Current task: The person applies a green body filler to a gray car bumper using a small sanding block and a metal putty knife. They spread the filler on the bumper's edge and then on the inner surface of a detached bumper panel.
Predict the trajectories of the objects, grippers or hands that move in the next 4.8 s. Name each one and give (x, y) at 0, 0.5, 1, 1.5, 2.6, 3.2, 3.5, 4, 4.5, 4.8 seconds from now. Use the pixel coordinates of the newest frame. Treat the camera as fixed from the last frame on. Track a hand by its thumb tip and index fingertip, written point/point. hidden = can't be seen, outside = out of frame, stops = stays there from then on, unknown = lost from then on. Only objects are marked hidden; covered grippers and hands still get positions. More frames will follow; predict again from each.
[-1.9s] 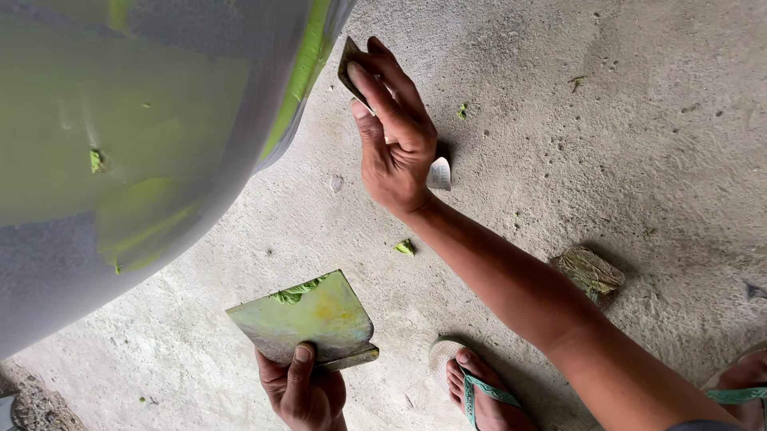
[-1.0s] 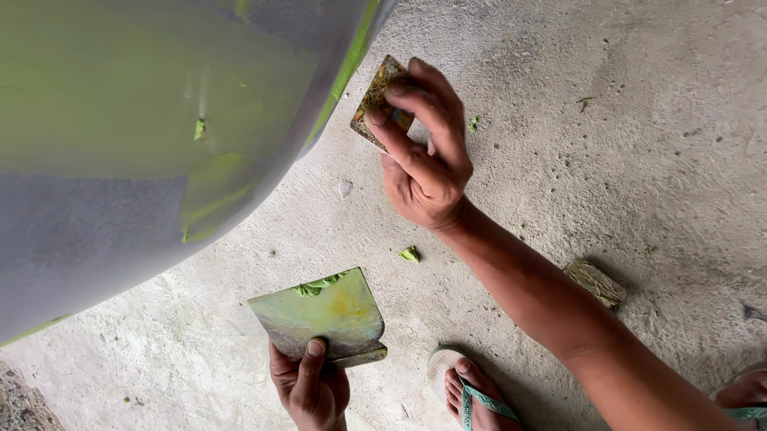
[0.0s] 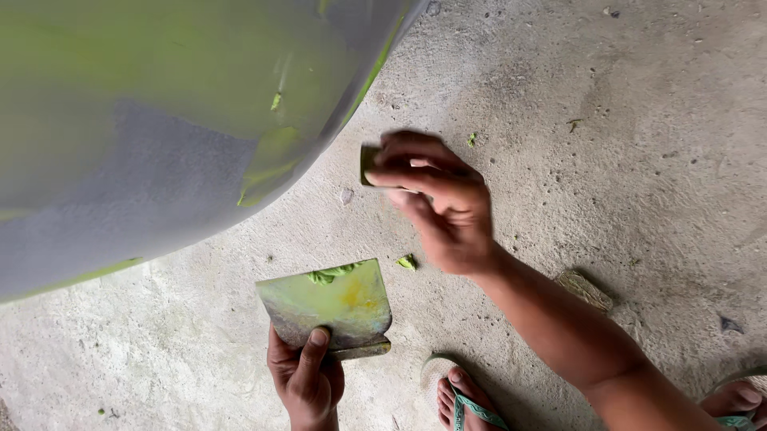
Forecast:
small colorful matchbox used as a sanding block: (376, 166) (403, 179) (407, 45) (471, 48) (495, 151) stops
wide metal putty knife with green filler and yellow stain: (328, 309) (332, 309) (339, 309) (336, 314) (338, 318) (349, 303) (360, 292) (404, 311) (381, 332) (410, 344)
metal putty spreader with dark crusted grip: (582, 291) (582, 291) (582, 291) (582, 291) (582, 291) (536, 331) (452, 292) (427, 311) outside outside
left hand: (318, 333)/(296, 298) (320, 333)/(299, 295) (327, 332)/(308, 297) (324, 339)/(307, 304) (331, 345)/(310, 312) (340, 325)/(331, 301) (354, 314)/(348, 304) (409, 339)/(390, 286) (386, 350)/(387, 318) (391, 360)/(395, 327)
right hand: (397, 190)/(375, 175) (422, 195)/(399, 194) (414, 62)/(383, 54) (479, 67)/(463, 42) (509, 170)/(515, 122) (553, 318)/(565, 311) (516, 250)/(509, 228) (472, 248)/(488, 217) (493, 343)/(426, 381) (528, 314)/(436, 332)

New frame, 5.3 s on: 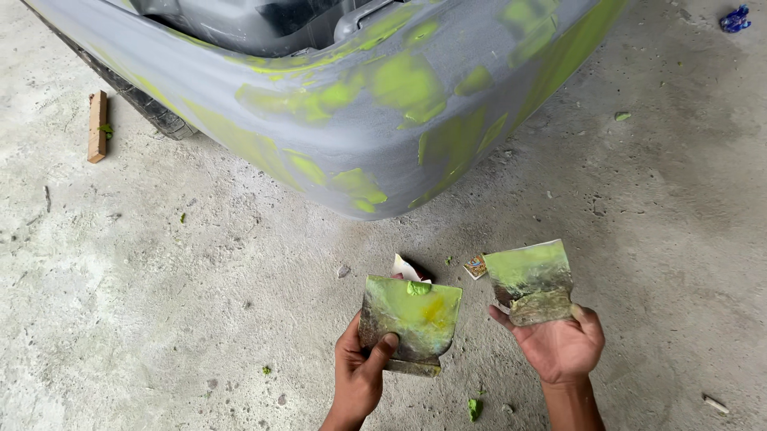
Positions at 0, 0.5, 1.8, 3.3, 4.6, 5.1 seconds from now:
wide metal putty knife with green filler and yellow stain: (409, 321) (415, 305) (306, 137) (309, 121) (355, 92) (455, 100)
metal putty spreader with dark crusted grip: (530, 281) (477, 273) outside outside hidden hidden
left hand: (393, 334)/(397, 315) (408, 321)/(409, 303) (275, 146)/(278, 145) (277, 132)/(282, 131) (303, 107)/(320, 84) (374, 95)/(420, 52)
right hand: (575, 307)/(545, 268) (476, 323)/(460, 284) outside outside outside outside

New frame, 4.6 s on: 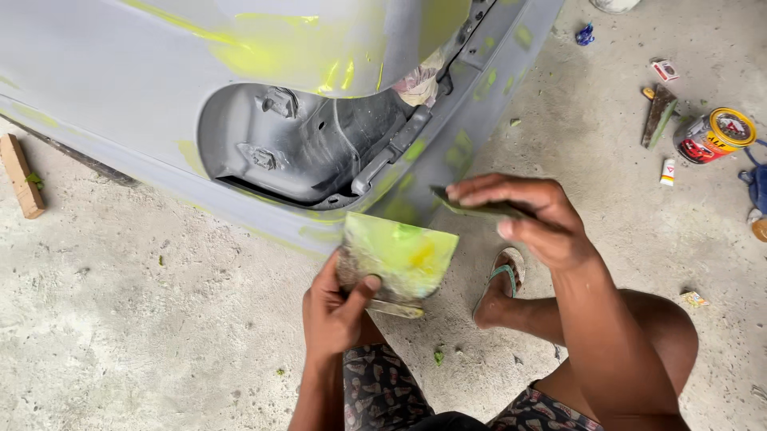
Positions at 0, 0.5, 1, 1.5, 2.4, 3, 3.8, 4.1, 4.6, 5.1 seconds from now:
wide metal putty knife with green filler and yellow stain: (394, 261) (457, 299) (569, 298) (615, 327) (658, 381) (615, 402) (584, 412) (552, 375) (415, 350) (385, 354)
metal putty spreader with dark crusted grip: (477, 206) (587, 265) (678, 346) (662, 330) (696, 357) (568, 354) (568, 407) (612, 348) (439, 268) (393, 244)
left hand: (374, 278)/(368, 250) (432, 307)/(436, 266) (548, 311)/(545, 273) (613, 357)/(603, 311) (624, 380)/(627, 365) (594, 405)/(590, 390) (573, 416)/(573, 393) (539, 364)/(535, 364) (406, 346)/(404, 347) (388, 355)/(383, 360)
right hand: (497, 228)/(464, 205) (564, 304)/(558, 264) (650, 373)/(669, 362) (666, 336)/(654, 357) (685, 370)/(683, 360) (590, 378)/(573, 373) (577, 423)/(564, 399) (613, 370)/(612, 343) (436, 285)/(436, 266) (383, 262)/(385, 245)

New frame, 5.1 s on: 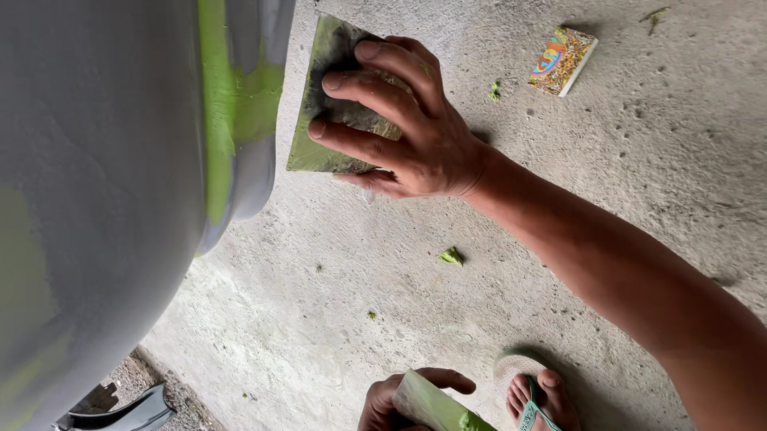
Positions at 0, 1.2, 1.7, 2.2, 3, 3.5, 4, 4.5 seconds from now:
wide metal putty knife with green filler and yellow stain: (437, 407) (429, 371) (435, 367) (441, 362) (364, 391) hidden hidden hidden
metal putty spreader with dark crusted grip: (348, 102) (333, 66) (336, 63) (319, 52) outside hidden hidden hidden
left hand: (432, 429)/(441, 413) (439, 383)/(466, 384) unknown
right hand: (336, 181)/(316, 126) (310, 131)/(296, 112) (303, 115)/(295, 106) (307, 120)/(291, 83) outside unknown

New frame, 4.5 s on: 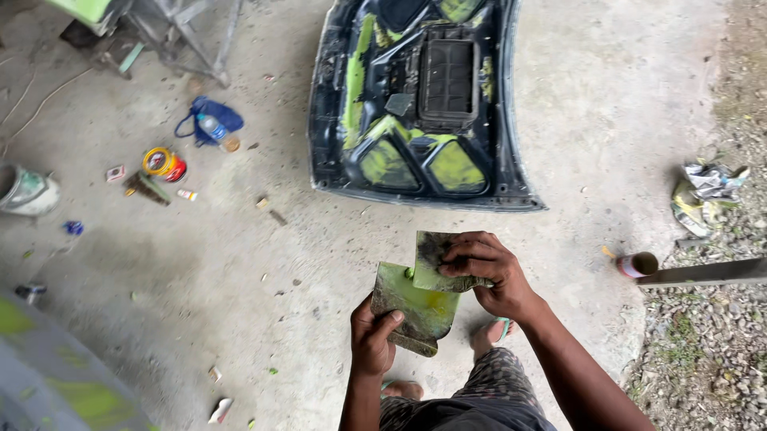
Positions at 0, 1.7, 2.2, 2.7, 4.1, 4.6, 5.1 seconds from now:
wide metal putty knife with green filler and yellow stain: (413, 306) outside outside outside outside outside outside
metal putty spreader with dark crusted grip: (447, 261) outside outside outside outside outside (387, 13)
left hand: (399, 315)/(397, 288) outside outside outside outside outside outside

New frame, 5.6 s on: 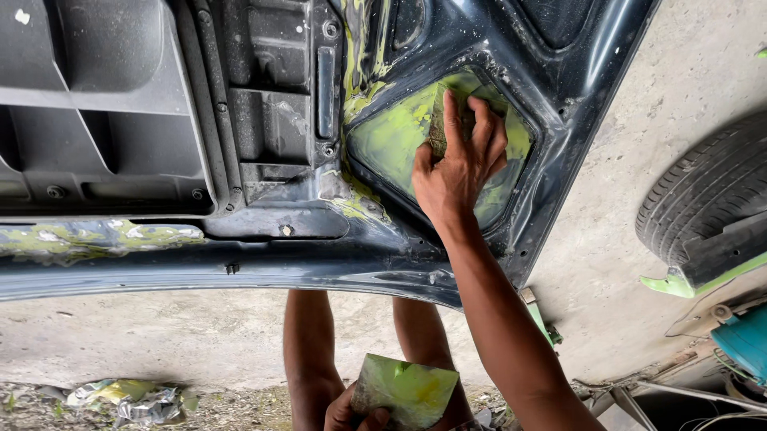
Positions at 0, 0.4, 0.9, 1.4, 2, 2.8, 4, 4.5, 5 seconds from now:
wide metal putty knife with green filler and yellow stain: (403, 390) (371, 392) (369, 388) (366, 388) (352, 393) (344, 400) (342, 397) (342, 394) (350, 397)
metal putty spreader with dark crusted grip: (453, 122) (449, 127) (456, 115) (470, 111) (449, 123) (396, 156) (475, 115) (487, 112) (453, 116)
left hand: (385, 408)/(386, 392) (349, 416)/(340, 388) (346, 410)/(342, 379) (342, 409)/(333, 374) (332, 414)/(322, 378) (323, 417)/(320, 387) (324, 416)/(323, 384) stops
right hand: (427, 157)/(446, 95) (425, 162)/(446, 99) (427, 145)/(456, 88) (435, 145)/(461, 86) (411, 154)/(437, 95) (363, 187)/(374, 135) (442, 140)/(476, 93) (454, 126)/(482, 85) (423, 141)/(439, 93)

